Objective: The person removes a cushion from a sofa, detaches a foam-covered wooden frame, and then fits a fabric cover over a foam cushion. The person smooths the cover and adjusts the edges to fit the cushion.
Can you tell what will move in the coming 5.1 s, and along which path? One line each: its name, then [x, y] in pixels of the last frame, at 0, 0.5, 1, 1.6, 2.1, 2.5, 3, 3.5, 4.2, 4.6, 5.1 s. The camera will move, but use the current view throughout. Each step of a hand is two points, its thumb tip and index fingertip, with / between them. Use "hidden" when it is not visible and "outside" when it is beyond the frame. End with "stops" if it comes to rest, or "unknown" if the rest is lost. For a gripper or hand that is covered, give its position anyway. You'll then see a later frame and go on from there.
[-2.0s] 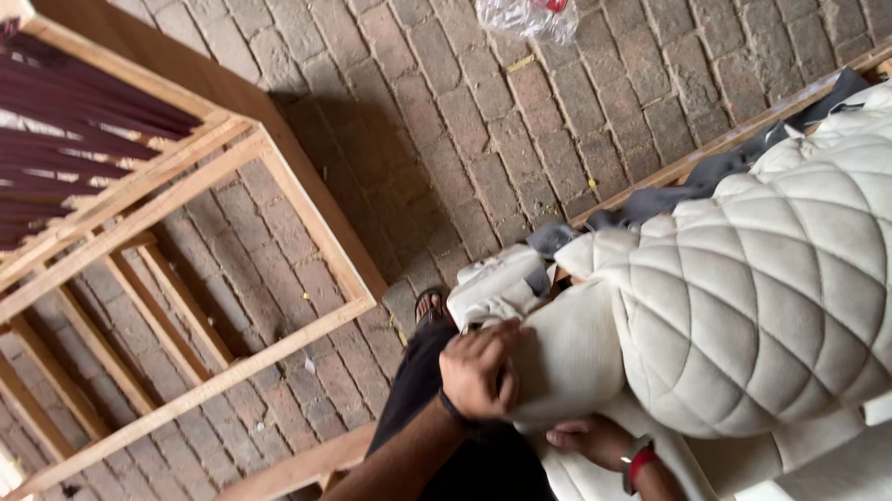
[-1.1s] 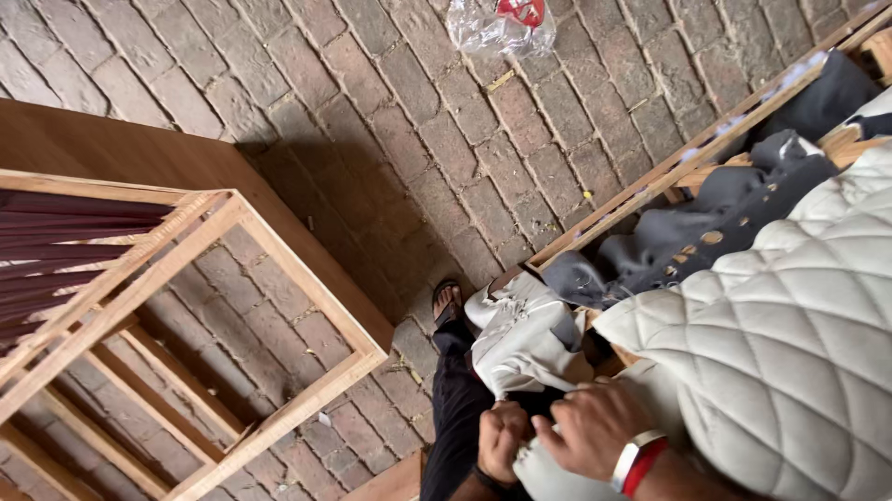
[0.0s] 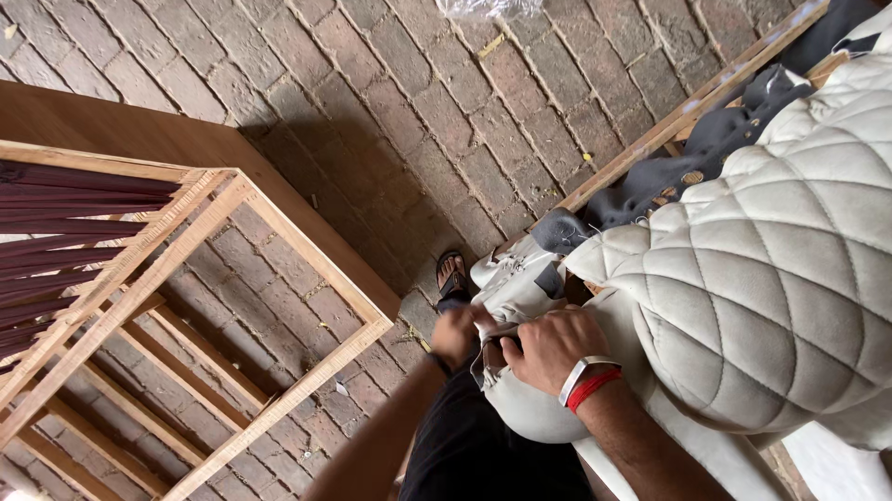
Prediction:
grey upholstered armrest cushion: [704, 462] [704, 462] [704, 462] [704, 462] [651, 430] [668, 461] [666, 469] [685, 491] [665, 462] [689, 471] [674, 456]
left hand: [475, 306]/[488, 317] [531, 266]/[531, 259] [542, 259]/[544, 255] [446, 246]/[454, 240] [515, 379]/[512, 377] [650, 384]/[652, 365] [672, 406]/[672, 391] [677, 409]/[684, 405] [629, 381]/[645, 366] [669, 454]/[684, 427] [679, 453]/[690, 421]
right hand: [505, 344]/[541, 354] [511, 376]/[547, 375] [514, 383]/[556, 385] [558, 401]/[558, 402] [765, 496]/[766, 498] outside outside outside outside/[666, 499] outside/[682, 500] outside/[715, 495]

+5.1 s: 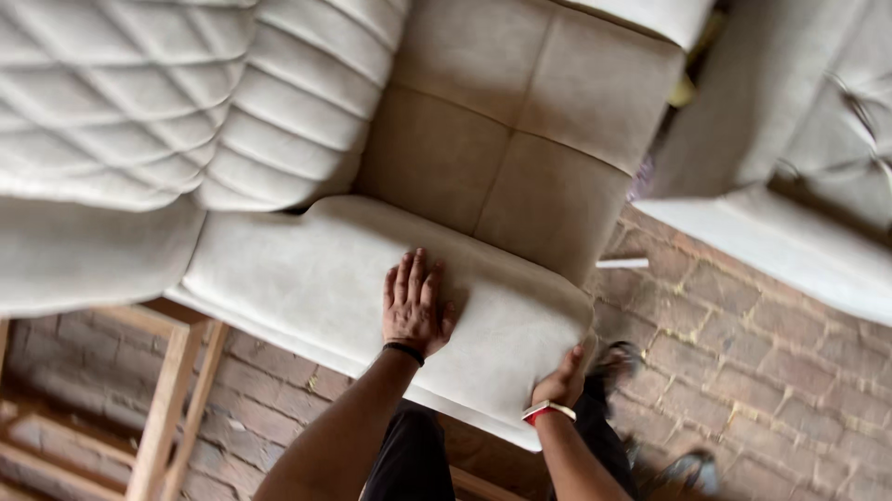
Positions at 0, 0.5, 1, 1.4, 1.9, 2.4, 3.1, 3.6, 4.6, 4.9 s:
grey upholstered armrest cushion: [397, 303] [374, 282] [404, 275] [426, 295] [435, 317] [406, 301] [373, 293] [356, 271] stops
left hand: [446, 304]/[434, 259] [504, 350]/[454, 318] [508, 355]/[433, 373] [502, 380]/[426, 382] [482, 359]/[425, 371] [478, 353]/[423, 359] [489, 357]/[429, 367] [496, 368]/[454, 373] [318, 200]/[248, 220] [312, 199]/[245, 225]
right hand: [584, 343]/[579, 344] [551, 306]/[546, 319] [558, 295]/[560, 278] [529, 308]/[521, 243] [516, 324]/[492, 290] [455, 326]/[436, 309] [418, 325]/[369, 275] [314, 275]/[273, 227] [322, 274]/[298, 246] [328, 179]/[321, 179]

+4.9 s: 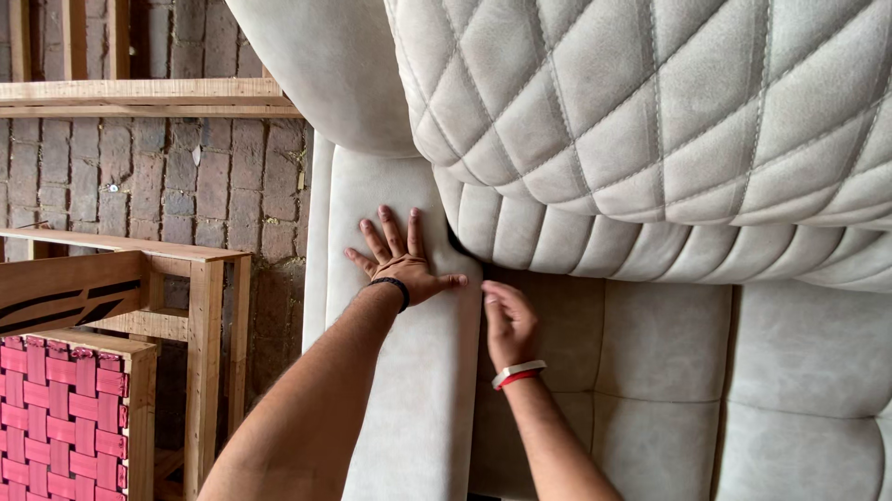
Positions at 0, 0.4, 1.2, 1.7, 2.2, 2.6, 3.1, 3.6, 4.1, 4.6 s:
left hand: [466, 284]/[414, 210] [469, 285]/[416, 210] [474, 287]/[423, 208] [473, 286]/[424, 207] [464, 286]/[423, 207] [475, 294]/[424, 202] [448, 343]/[438, 263] outside outside outside
right hand: [491, 295]/[487, 282] [465, 252]/[492, 229] [459, 234]/[483, 235] [464, 238]/[484, 245] [445, 302]/[459, 274] [385, 432]/[434, 345] [389, 424]/[443, 335] outside outside outside

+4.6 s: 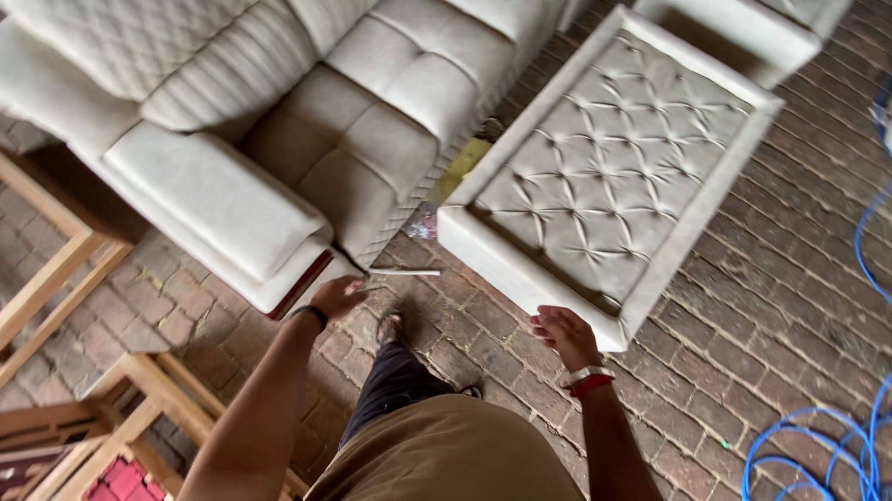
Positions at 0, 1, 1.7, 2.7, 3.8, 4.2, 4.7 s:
left hand: [376, 293]/[369, 274] [651, 238]/[651, 231] [842, 206]/[828, 198] outside outside outside outside
right hand: [544, 316]/[538, 311] [789, 335]/[772, 331] outside outside outside outside outside

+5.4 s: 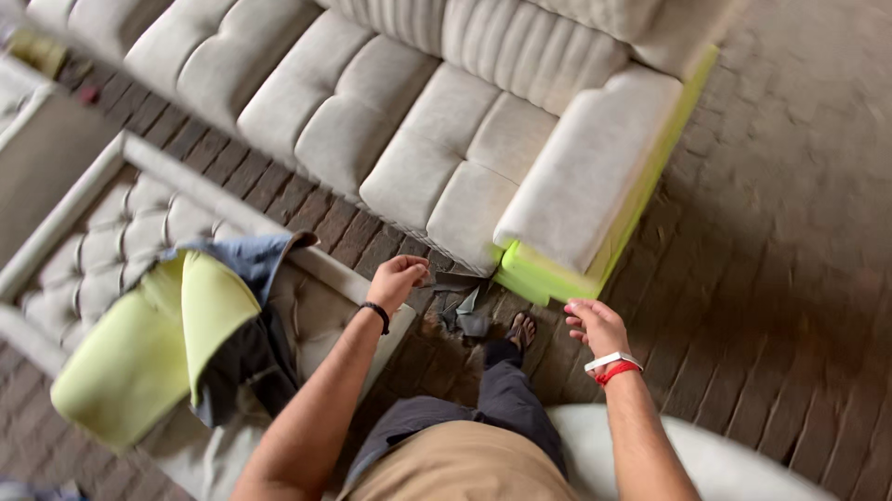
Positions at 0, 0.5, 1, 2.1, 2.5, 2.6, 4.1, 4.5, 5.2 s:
grey armrest cushion with plywood backing: [588, 170] [588, 170] [594, 177] [377, 119] stops
wooden armrest frame with green foam: [592, 250] [592, 250] [592, 250] [592, 250] [592, 250] [592, 250] [588, 247] [582, 256] [577, 286]
left hand: [424, 264]/[430, 262] [488, 238]/[476, 232] [529, 231]/[502, 224] [435, 209]/[425, 202] [506, 247]/[501, 244] [521, 247]/[514, 243] [533, 381]/[533, 361] [553, 372]/[522, 372] [572, 362]/[580, 371]
right hand: [575, 306]/[569, 305] [584, 218]/[608, 215] [592, 214]/[604, 241] [521, 239]/[519, 245] [582, 242]/[589, 238] [596, 227]/[601, 219] [597, 308]/[585, 303] [551, 258]/[540, 238] [570, 286]/[559, 274]

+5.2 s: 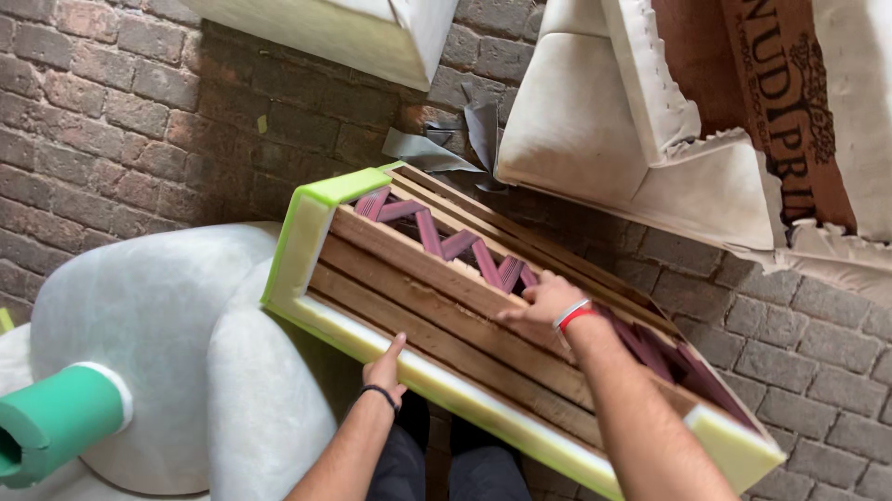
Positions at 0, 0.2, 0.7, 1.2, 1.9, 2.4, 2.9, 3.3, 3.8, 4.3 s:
wooden armrest frame with green foam: [509, 327] [513, 327] [502, 317] [475, 303] [420, 42] outside outside outside outside outside
left hand: [403, 334]/[399, 344] [401, 341]/[401, 348] [407, 329]/[410, 336] [412, 340]/[414, 353] [164, 273]/[260, 255] outside outside outside outside outside
right hand: [501, 321]/[520, 302] [489, 317]/[517, 306] [492, 283]/[527, 308] [510, 287]/[547, 307] [627, 73]/[658, 129] outside outside outside unknown

